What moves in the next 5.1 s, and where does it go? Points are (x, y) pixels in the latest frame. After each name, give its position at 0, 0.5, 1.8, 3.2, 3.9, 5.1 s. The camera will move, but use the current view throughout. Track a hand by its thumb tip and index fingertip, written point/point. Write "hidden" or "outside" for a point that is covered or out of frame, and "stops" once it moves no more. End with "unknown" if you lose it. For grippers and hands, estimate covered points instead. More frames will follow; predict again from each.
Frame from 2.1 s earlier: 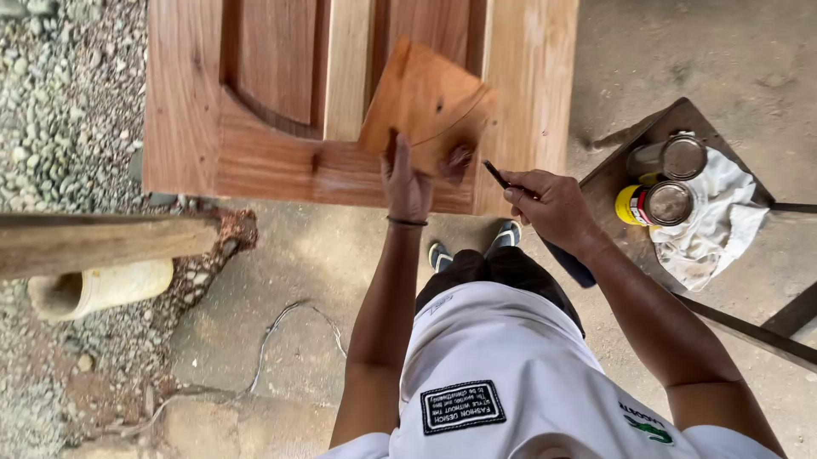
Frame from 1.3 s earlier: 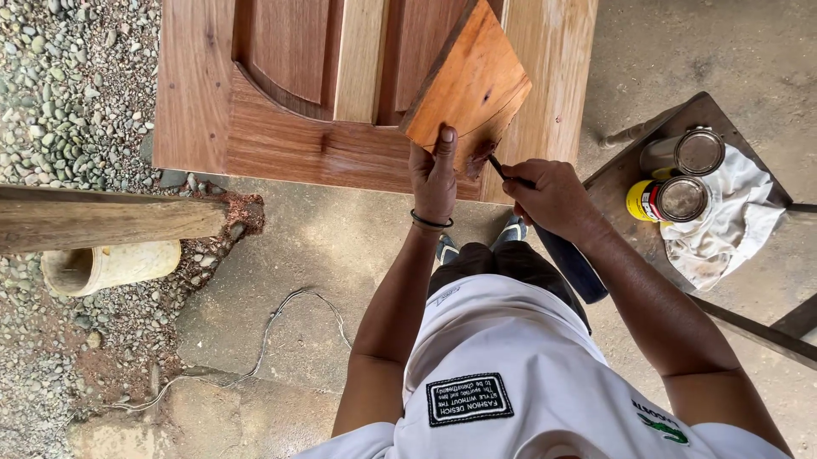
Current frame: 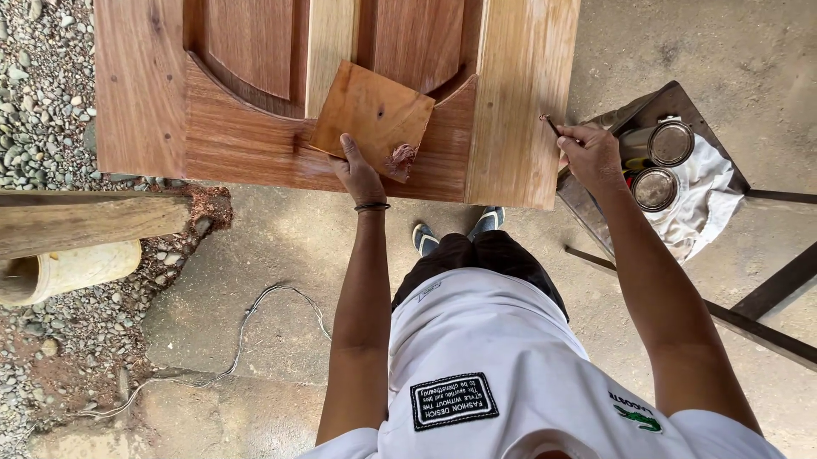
square wooden putty board: (373, 121) (373, 119) (402, 90) (395, 99) (366, 126) (365, 128)
chisel with dark blue handle: (577, 156) (571, 158) (528, 202) (552, 190) (593, 143) (619, 138)
left hand: (346, 130)/(335, 131) (347, 130)/(334, 130) (373, 125)/(358, 117) (377, 119)/(358, 108) (336, 139)/(312, 137) (338, 140)/(315, 137)
right hand: (563, 138)/(559, 128) (557, 140)/(552, 131) (484, 183)/(474, 173) (506, 173)/(495, 166) (566, 133)/(561, 127) (572, 128)/(570, 126)

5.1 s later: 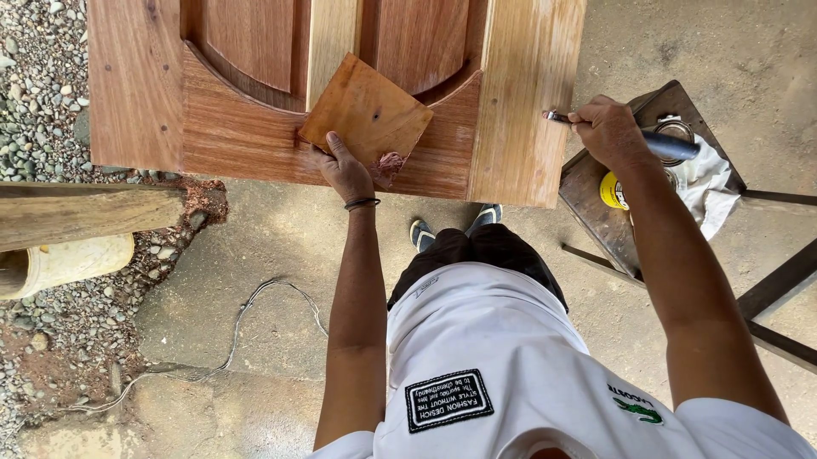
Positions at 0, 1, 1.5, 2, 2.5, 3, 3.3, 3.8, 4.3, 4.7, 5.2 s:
square wooden putty board: (366, 120) (373, 139) (373, 142) (372, 142) (372, 142) (375, 132) (377, 131) (382, 109) stops
chisel with dark blue handle: (622, 134) (615, 34) (604, 31) (609, 26) (650, 8) (625, 138) (603, 159) (587, 155) (573, 177) (564, 188) (594, 161)
left hand: (338, 132)/(315, 129) (348, 157)/(316, 169) (346, 157)/(314, 166) (346, 156)/(314, 167) (346, 155)/(314, 166) (345, 146)/(312, 159) (346, 142)/(309, 150) (350, 108)/(313, 116) (351, 113)/(315, 114) stops
right hand: (574, 123)/(573, 121) (585, 100)/(563, 103) (579, 92)/(569, 99) (583, 86)/(572, 95) (593, 68)/(587, 63) (586, 110)/(578, 112) (579, 129)/(572, 126) (570, 132)/(568, 124) (557, 143)/(561, 133) (552, 144)/(558, 139) (560, 122)/(564, 119)

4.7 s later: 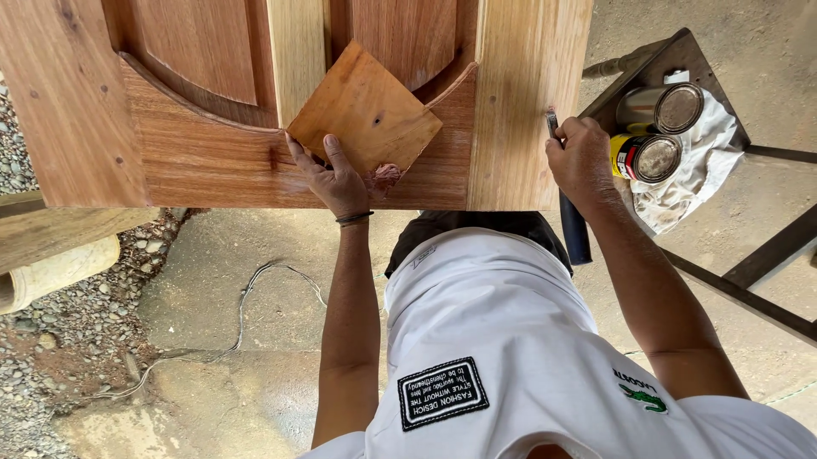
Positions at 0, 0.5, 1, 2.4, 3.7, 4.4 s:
square wooden putty board: (364, 119) (363, 120) (363, 120) (363, 119) (392, 141) (406, 143)
chisel with dark blue handle: (566, 189) (600, 171) (601, 155) (614, 153) (621, 157) (710, 87)
left hand: (327, 134)/(285, 136) (326, 137)/(283, 137) (325, 140)/(286, 137) (326, 140)/(286, 135) (352, 140)/(326, 128) (559, 139)/(574, 83)
right hand: (552, 141)/(558, 135) (562, 127)/(566, 122) (557, 120)/(562, 125) (568, 128)/(568, 131) (581, 116)/(580, 113) (668, 60)/(663, 58)

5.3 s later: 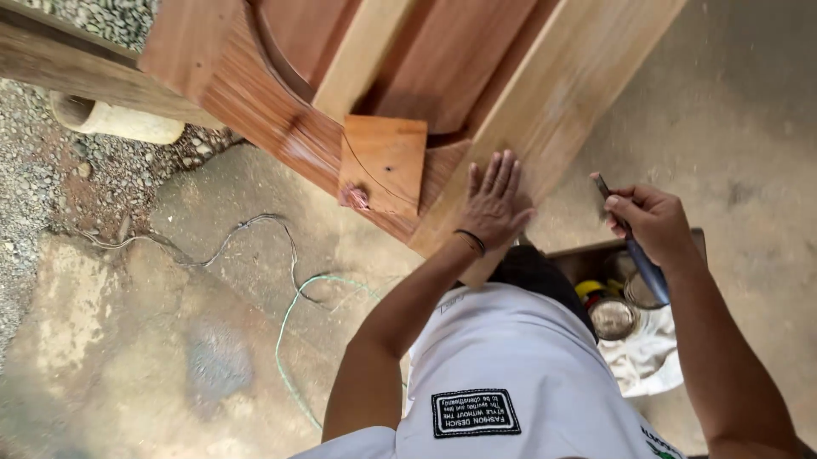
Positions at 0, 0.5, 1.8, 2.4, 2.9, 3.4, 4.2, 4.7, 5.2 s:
chisel with dark blue handle: (631, 240) (580, 169) (530, 31) (552, 41) (554, 55) (549, 128) (537, 138) (534, 149) (547, 135)
left hand: (535, 209)/(518, 161) (514, 251)/(495, 205) (573, 112)/(515, 141) (503, 204)/(471, 237) (484, 228)/(459, 259) (541, 174)/(510, 231) (546, 168)/(512, 228) stops
right hand: (610, 201)/(606, 203) (551, 135)/(545, 137) (494, 43)/(497, 43) (517, 60)/(521, 60) (520, 72)/(524, 73) (527, 157)/(515, 163) (520, 172)/(510, 181) (525, 172)/(514, 177) (521, 171)/(516, 174)

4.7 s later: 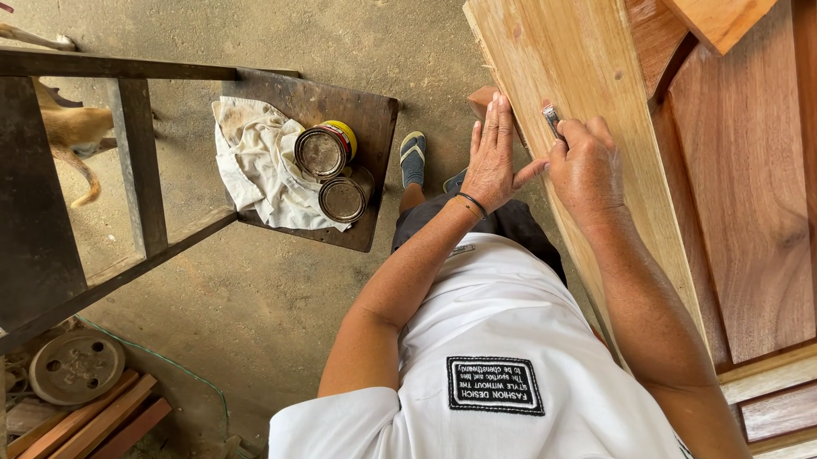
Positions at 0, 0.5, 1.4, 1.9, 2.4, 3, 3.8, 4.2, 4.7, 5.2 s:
chisel with dark blue handle: (581, 163) (601, 183) (586, 192) (616, 164) (626, 172) (619, 166) (664, 192) (675, 194) (641, 184) (610, 135)
left hand: (550, 165)/(503, 100) (550, 164)/(504, 101) (551, 164)/(505, 103) (552, 164)/(505, 102) (552, 165)/(506, 102) (554, 163)/(507, 102) (560, 112)/(485, 69) (544, 98)/(482, 71) (525, 79)/(513, 93) (511, 89)/(515, 79)
right hand: (561, 143)/(560, 129) (575, 139)/(572, 133) (562, 143)/(554, 148) (568, 118)/(566, 125) (572, 134)/(568, 141) (563, 126)/(564, 129) (608, 141)/(603, 138) (618, 141)/(617, 136) (598, 136)/(596, 125) (584, 125)/(569, 112)

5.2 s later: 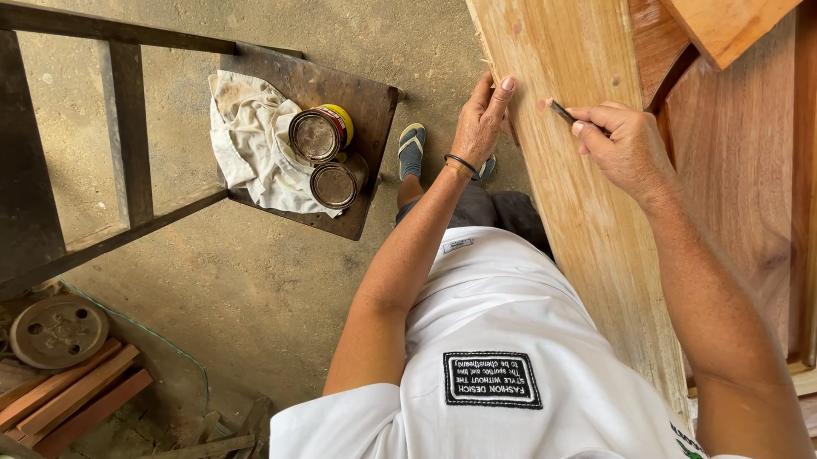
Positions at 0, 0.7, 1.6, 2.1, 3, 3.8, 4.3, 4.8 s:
chisel with dark blue handle: (603, 138) (655, 122) (611, 131) (597, 180) (606, 190) (642, 145) (641, 138) (674, 44)
left hand: (508, 83)/(514, 73) (508, 83)/(514, 71) (510, 82)/(515, 76) (509, 83)/(515, 80) (509, 83)/(517, 76) (508, 51)/(510, 53) (501, 69)/(514, 71) (500, 71)/(514, 70)
right hand: (578, 125)/(564, 111) (591, 115)/(571, 107) (581, 117)/(572, 107) (565, 127)/(564, 122) (565, 139)/(559, 137) (587, 118)/(582, 99) (578, 118)/(568, 104) (592, 87)/(575, 87)

